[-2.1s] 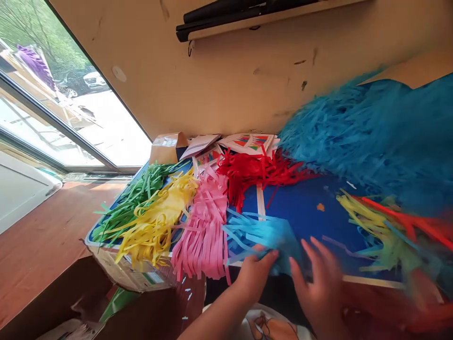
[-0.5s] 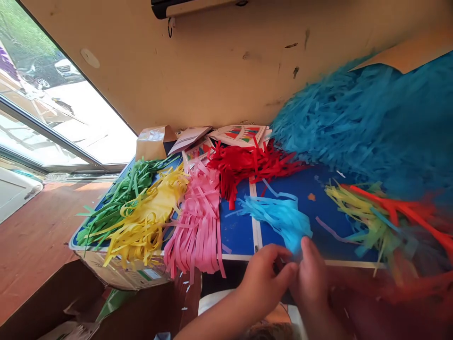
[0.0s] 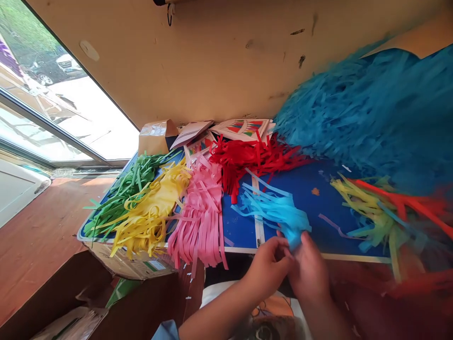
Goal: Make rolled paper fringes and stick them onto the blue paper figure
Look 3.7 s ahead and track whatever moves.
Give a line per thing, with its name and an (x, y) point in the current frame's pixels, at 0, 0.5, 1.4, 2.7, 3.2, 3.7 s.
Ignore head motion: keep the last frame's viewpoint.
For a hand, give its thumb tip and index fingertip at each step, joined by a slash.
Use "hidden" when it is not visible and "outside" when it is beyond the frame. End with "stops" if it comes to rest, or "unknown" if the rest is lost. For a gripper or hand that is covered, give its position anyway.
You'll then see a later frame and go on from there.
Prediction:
light blue fringed paper sheet: (283, 213) (279, 216) (264, 210) (275, 221) (263, 213) (269, 227)
left hand: (296, 259)/(293, 250) (295, 249)/(289, 254) (270, 238)/(272, 240) (257, 230)/(254, 235) (257, 234)/(253, 238) (235, 261)/(238, 257)
right hand: (303, 231)/(289, 230) (300, 228)/(283, 219) (278, 235)/(296, 212) (329, 223)/(337, 212) (264, 261)/(262, 241) (279, 255)/(278, 246)

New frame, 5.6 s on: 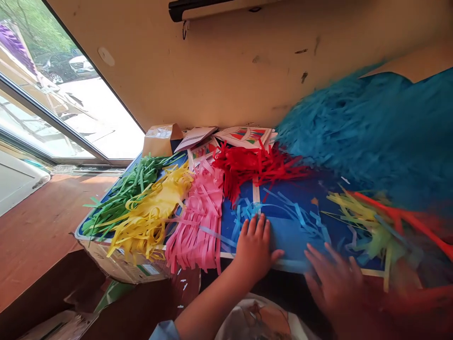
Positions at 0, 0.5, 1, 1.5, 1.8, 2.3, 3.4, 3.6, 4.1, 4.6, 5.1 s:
light blue fringed paper sheet: (289, 238) (287, 238) (294, 241) (291, 243) (289, 244) (301, 244) (286, 245) (284, 243) (293, 239) (287, 241) (289, 240)
left hand: (287, 251)/(271, 221) (279, 250)/(267, 221) (280, 251)/(264, 218) (278, 270)/(283, 245) (253, 253)/(248, 227) (298, 289)/(297, 247) (271, 243)/(267, 248) (267, 240)/(264, 244) (299, 270)/(290, 233) (275, 277)/(279, 260) (286, 276)/(275, 259)
right hand: (307, 269)/(305, 252) (267, 253)/(271, 228) (321, 262)/(373, 246) (308, 265)/(296, 248) (318, 267)/(303, 255) (322, 267)/(305, 257) (294, 236)/(297, 245) (292, 234)/(296, 238) (300, 247)/(300, 251) (301, 279)/(290, 270) (302, 256)/(297, 261)

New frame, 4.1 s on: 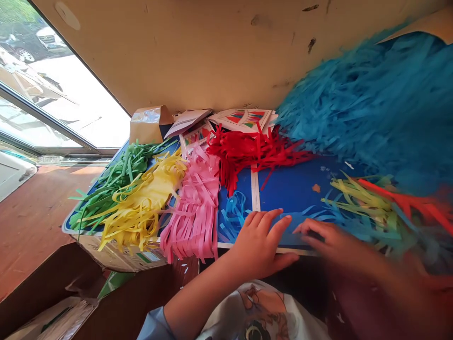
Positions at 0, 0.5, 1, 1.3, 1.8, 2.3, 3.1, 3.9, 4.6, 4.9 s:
light blue fringed paper sheet: (293, 228) (286, 229) (288, 229) (287, 223) (292, 226) (289, 233) (289, 227) (287, 224) (285, 223) (293, 225)
left hand: (300, 260)/(291, 222) (274, 266)/(278, 249) (285, 264)/(274, 247) (282, 228)/(271, 225) (305, 249)/(291, 220) (280, 233)/(272, 234) (275, 220)/(268, 221) (268, 211)/(268, 210) (340, 276)/(317, 233) (300, 262)/(286, 220)
right hand: (301, 236)/(300, 239) (299, 265)/(289, 257) (302, 245)/(297, 248) (297, 220)/(301, 229) (298, 221)/(302, 230) (298, 227)/(304, 236) (304, 217)/(305, 222) (310, 220)/(305, 208) stops

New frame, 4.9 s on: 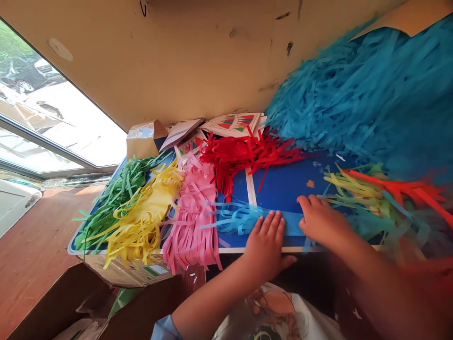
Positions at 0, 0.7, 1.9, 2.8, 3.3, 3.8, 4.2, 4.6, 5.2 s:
light blue fringed paper sheet: (290, 224) (284, 222) (282, 219) (278, 220) (289, 219) (288, 225) (287, 232) (282, 240) (284, 238)
left hand: (299, 260)/(283, 220) (276, 231)/(272, 212) (294, 245)/(288, 217) (275, 251)/(270, 217) (273, 253)/(273, 218) (279, 262)/(274, 224) (281, 249)/(282, 235) (274, 249)/(272, 245) (269, 246)/(271, 247)
right hand: (306, 216)/(299, 203) (301, 213)/(298, 212) (298, 211)/(295, 204) (273, 239)/(282, 210) unknown

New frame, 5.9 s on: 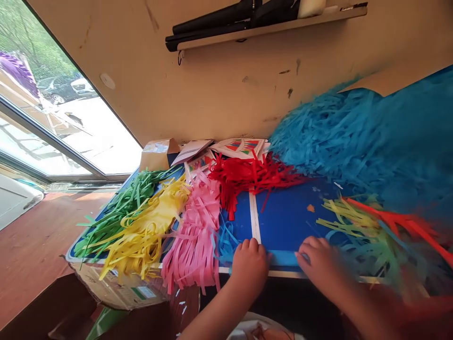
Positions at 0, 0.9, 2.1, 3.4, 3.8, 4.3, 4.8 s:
left hand: (267, 253)/(262, 255) (267, 255)/(271, 255) (272, 287)/(271, 253) (268, 273)/(269, 265) (266, 265)/(265, 256) (258, 253)/(258, 253) (257, 252)/(259, 248)
right hand: (300, 250)/(302, 257) (305, 243)/(307, 246) (280, 278)/(286, 247) (289, 274)/(284, 265) (292, 266)/(285, 256) (295, 257)/(292, 258) (294, 256)/(285, 249)

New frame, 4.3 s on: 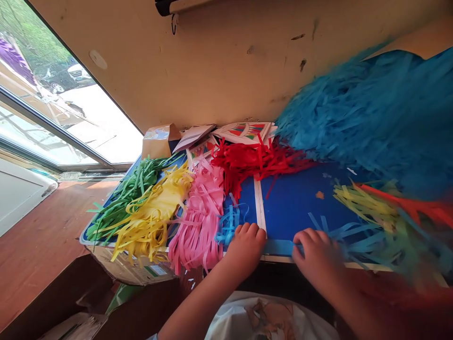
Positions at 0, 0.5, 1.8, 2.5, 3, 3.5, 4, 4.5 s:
light blue fringed paper sheet: (280, 248) (279, 246) (280, 253) (274, 256) stops
left hand: (262, 239)/(262, 239) (261, 238)/(263, 234) (272, 266)/(275, 255) (263, 260)/(261, 260) (248, 254)/(249, 256) (248, 249)/(249, 250) (294, 296)/(289, 258) (269, 283)/(259, 246)
right hand: (300, 243)/(297, 244) (299, 243)/(291, 236) (282, 263)/(285, 242) (287, 257)/(284, 262) (296, 250)/(294, 259) (293, 248)/(295, 255) (296, 247)/(293, 244) (284, 254)/(276, 243)

